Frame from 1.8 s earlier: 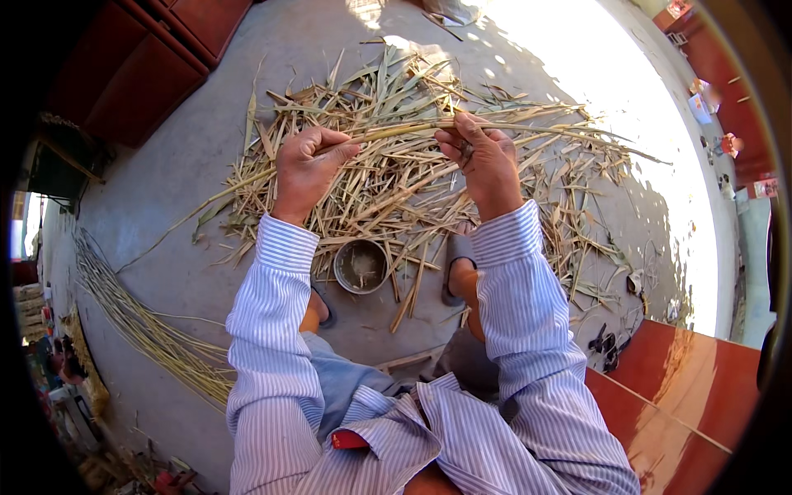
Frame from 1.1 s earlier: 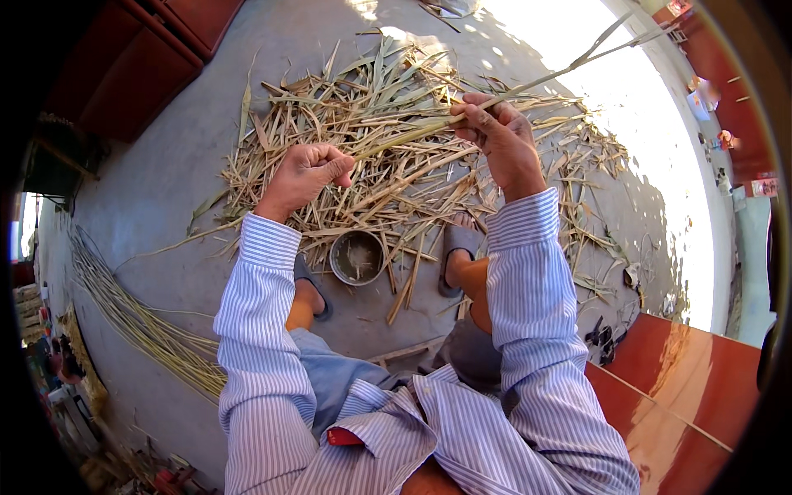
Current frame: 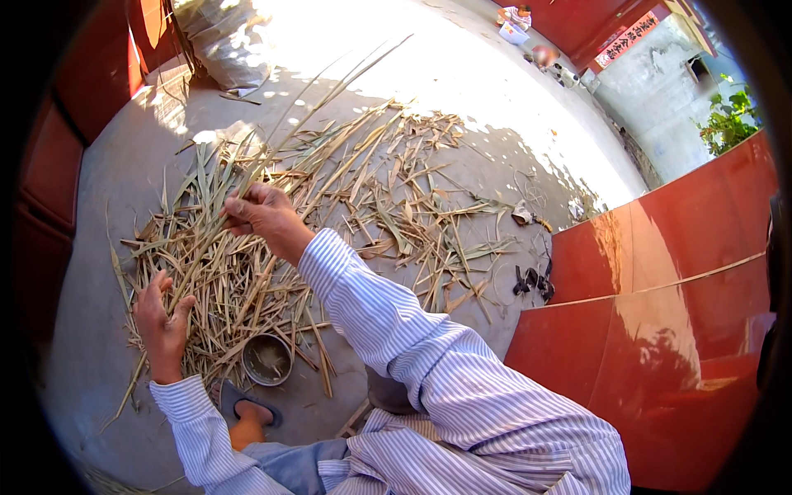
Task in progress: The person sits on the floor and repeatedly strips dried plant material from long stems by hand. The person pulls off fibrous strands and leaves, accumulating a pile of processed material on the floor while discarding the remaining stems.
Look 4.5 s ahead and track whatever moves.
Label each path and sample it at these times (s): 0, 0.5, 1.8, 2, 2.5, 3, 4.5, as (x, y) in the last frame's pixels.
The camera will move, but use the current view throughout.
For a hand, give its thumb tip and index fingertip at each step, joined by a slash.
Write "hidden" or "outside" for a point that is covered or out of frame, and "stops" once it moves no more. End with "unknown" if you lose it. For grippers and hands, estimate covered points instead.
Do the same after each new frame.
thin reed stalk: (218, 233) (202, 250) (207, 248) (216, 231) (205, 239) (207, 237) (165, 270)
left hand: (185, 287)/(169, 278) (192, 283)/(191, 287) (171, 286)/(172, 291) (98, 277)/(100, 280) (169, 295)/(163, 292) (142, 276)/(131, 275) (156, 292)/(149, 298)
right hand: (230, 198)/(230, 202) (210, 223)/(209, 226) (223, 205)/(227, 213) (255, 172)/(258, 182) (250, 183)/(249, 193) (243, 189)/(242, 202) (377, 136)/(366, 142)

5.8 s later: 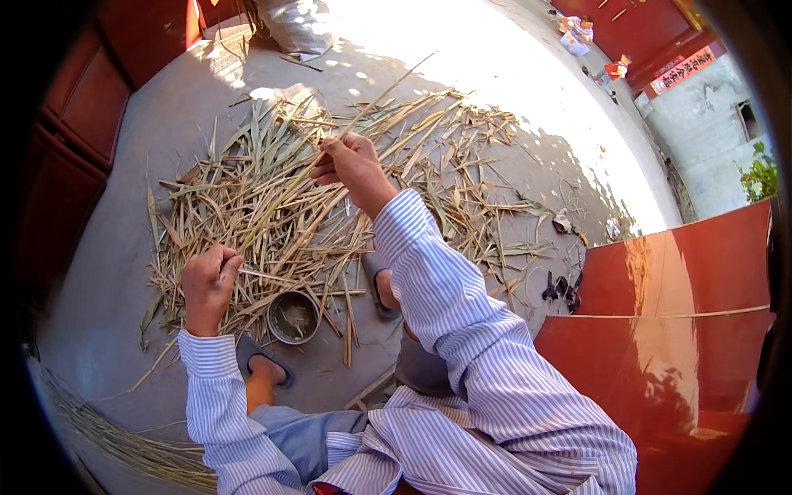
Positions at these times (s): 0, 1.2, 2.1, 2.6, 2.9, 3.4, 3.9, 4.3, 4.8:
thin reed stalk: (272, 208) (258, 214) (263, 228) (281, 213) (293, 193) (309, 189) (252, 274) (233, 306) (133, 353)
left hand: (238, 260)/(230, 261) (248, 213)/(233, 216) (230, 224)/(228, 228) (273, 227)/(270, 230) (277, 228)/(275, 229) (292, 230)/(282, 230) (261, 272)/(253, 271) (266, 259)/(254, 258) (187, 292)/(185, 286)
right hand: (326, 137)/(321, 151) (291, 171)/(295, 176) (318, 140)/(320, 148) (319, 141)/(318, 148) (320, 144)/(319, 153) (344, 133)/(350, 146) (479, 115)/(468, 118) (325, 150)/(321, 156) (308, 180)/(305, 183)

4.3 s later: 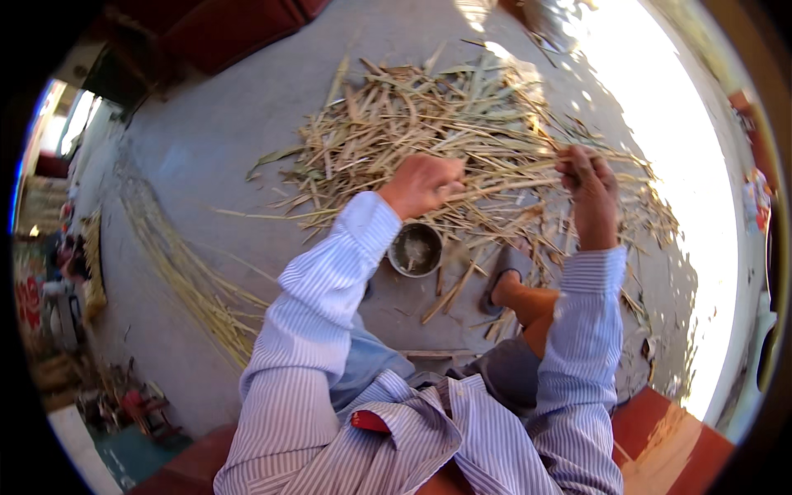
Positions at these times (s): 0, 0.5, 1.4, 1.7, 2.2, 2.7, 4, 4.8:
thin reed stalk: (396, 204) (255, 171) (237, 320) hidden hidden hidden hidden hidden
thick leafy reed stalk: (514, 186) (514, 186) (514, 186) (514, 186) (514, 186) (527, 183) (505, 139) (493, 129)
left hand: (462, 190)/(451, 181) (366, 161)/(370, 154) (260, 342)/(264, 332) (269, 239)/(269, 229) (408, 258)/(415, 250) (424, 246)/(426, 244) (424, 152)/(419, 137) (436, 135)/(420, 122)
right hand: (579, 150)/(569, 150) (547, 159)/(539, 158) (487, 185)/(491, 183) (511, 218)/(517, 220) (468, 223)/(465, 226) (482, 193)/(480, 195) (536, 125)/(526, 133) (485, 115)/(474, 124)

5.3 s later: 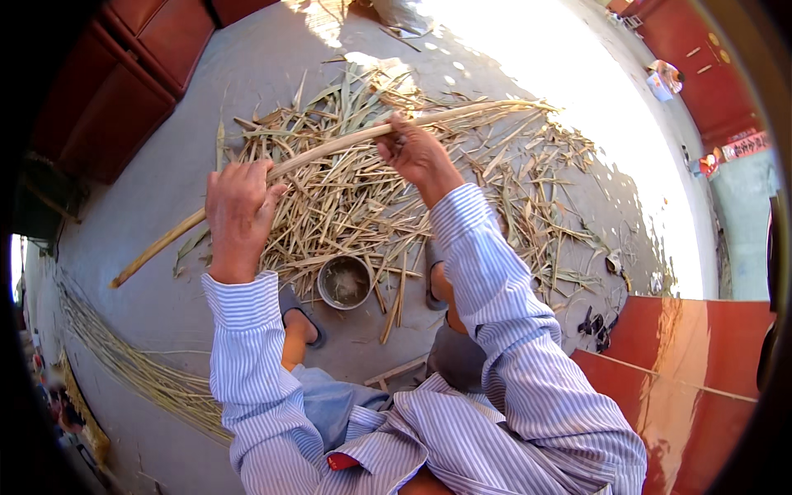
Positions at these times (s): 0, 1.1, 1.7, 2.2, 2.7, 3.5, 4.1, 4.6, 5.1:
thick leafy reed stalk: (359, 136) (349, 134) (371, 140) (359, 148) (360, 146) (354, 132) (431, 111) (406, 128) (386, 144)
left hand: (279, 183)/(268, 170) (268, 184)/(257, 167) (322, 178)/(312, 160) (196, 168)/(185, 161) (284, 163)/(272, 158) (271, 183)/(262, 174) (281, 150)/(259, 142) (243, 211)/(233, 207) (248, 158)/(247, 163)
right hand: (395, 115)/(387, 122) (423, 97)/(413, 108) (410, 106)/(408, 120) (433, 98)/(433, 109) (447, 97)/(447, 109) (442, 98)/(435, 97) (423, 106)/(417, 104) (484, 102)/(473, 102) (475, 101)/(465, 97)

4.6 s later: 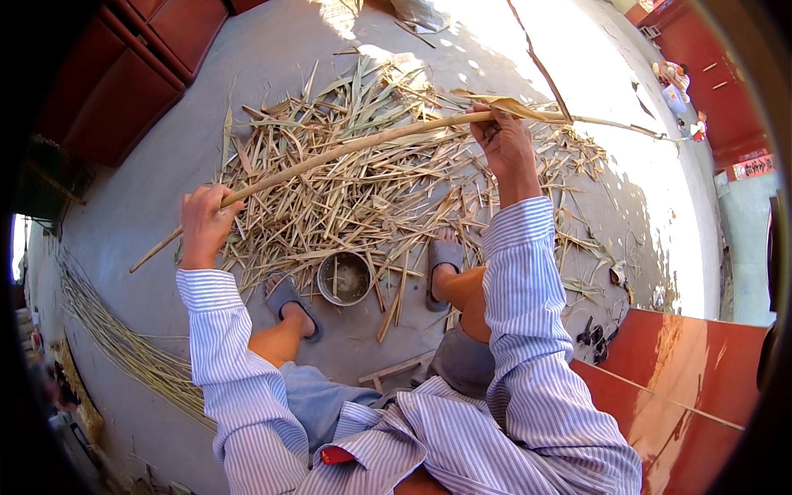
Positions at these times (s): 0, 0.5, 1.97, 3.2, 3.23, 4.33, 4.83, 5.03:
thick leafy reed stalk: (415, 129) (394, 142) (401, 137) (330, 188) (328, 187) (338, 124) (427, 123) (439, 127)
left hand: (245, 203)/(234, 199) (251, 151)/(250, 155) (310, 180)/(304, 167) (240, 147)/(217, 142) (224, 154)/(203, 150) (311, 171)/(298, 149) (290, 178)/(278, 176) (284, 187)/(273, 179)
right hand: (497, 105)/(486, 104) (488, 104)/(478, 99) (475, 109)/(466, 119) (512, 114)/(508, 123) (514, 113)/(509, 123) (486, 103)/(480, 112) (457, 104)/(449, 110) (460, 110)/(450, 117)

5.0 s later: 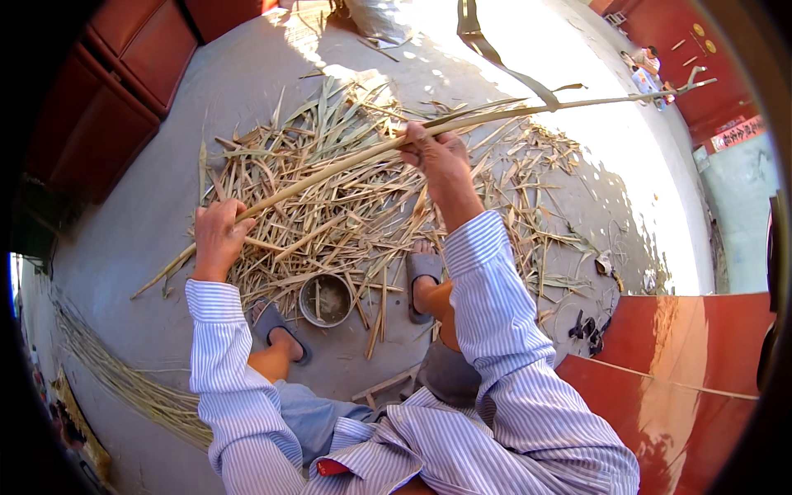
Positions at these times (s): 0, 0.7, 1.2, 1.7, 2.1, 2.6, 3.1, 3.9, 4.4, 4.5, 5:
thick leafy reed stalk: (390, 145) (422, 132) (415, 139) (367, 179) (382, 155) (402, 142) (397, 148) (360, 176) (356, 166) (359, 162) (380, 154)
left hand: (252, 221)/(241, 214) (329, 180)/(319, 176) (305, 196)/(302, 193) (207, 167)/(202, 172) (337, 183)/(327, 175) (320, 198)/(313, 189) (328, 180)/(324, 178) (221, 164)/(224, 168) (332, 191)/(323, 180) (320, 188)/(314, 180) (323, 178)/(312, 164)
right hand: (408, 125)/(400, 133) (374, 141)/(369, 148) (410, 129)/(403, 138) (426, 137)/(416, 151) (375, 145)/(371, 158) (376, 151)/(373, 152) (372, 154)/(368, 157) (416, 145)/(410, 142) (382, 145)/(376, 146) (405, 134)/(397, 134) (362, 153)/(359, 155)

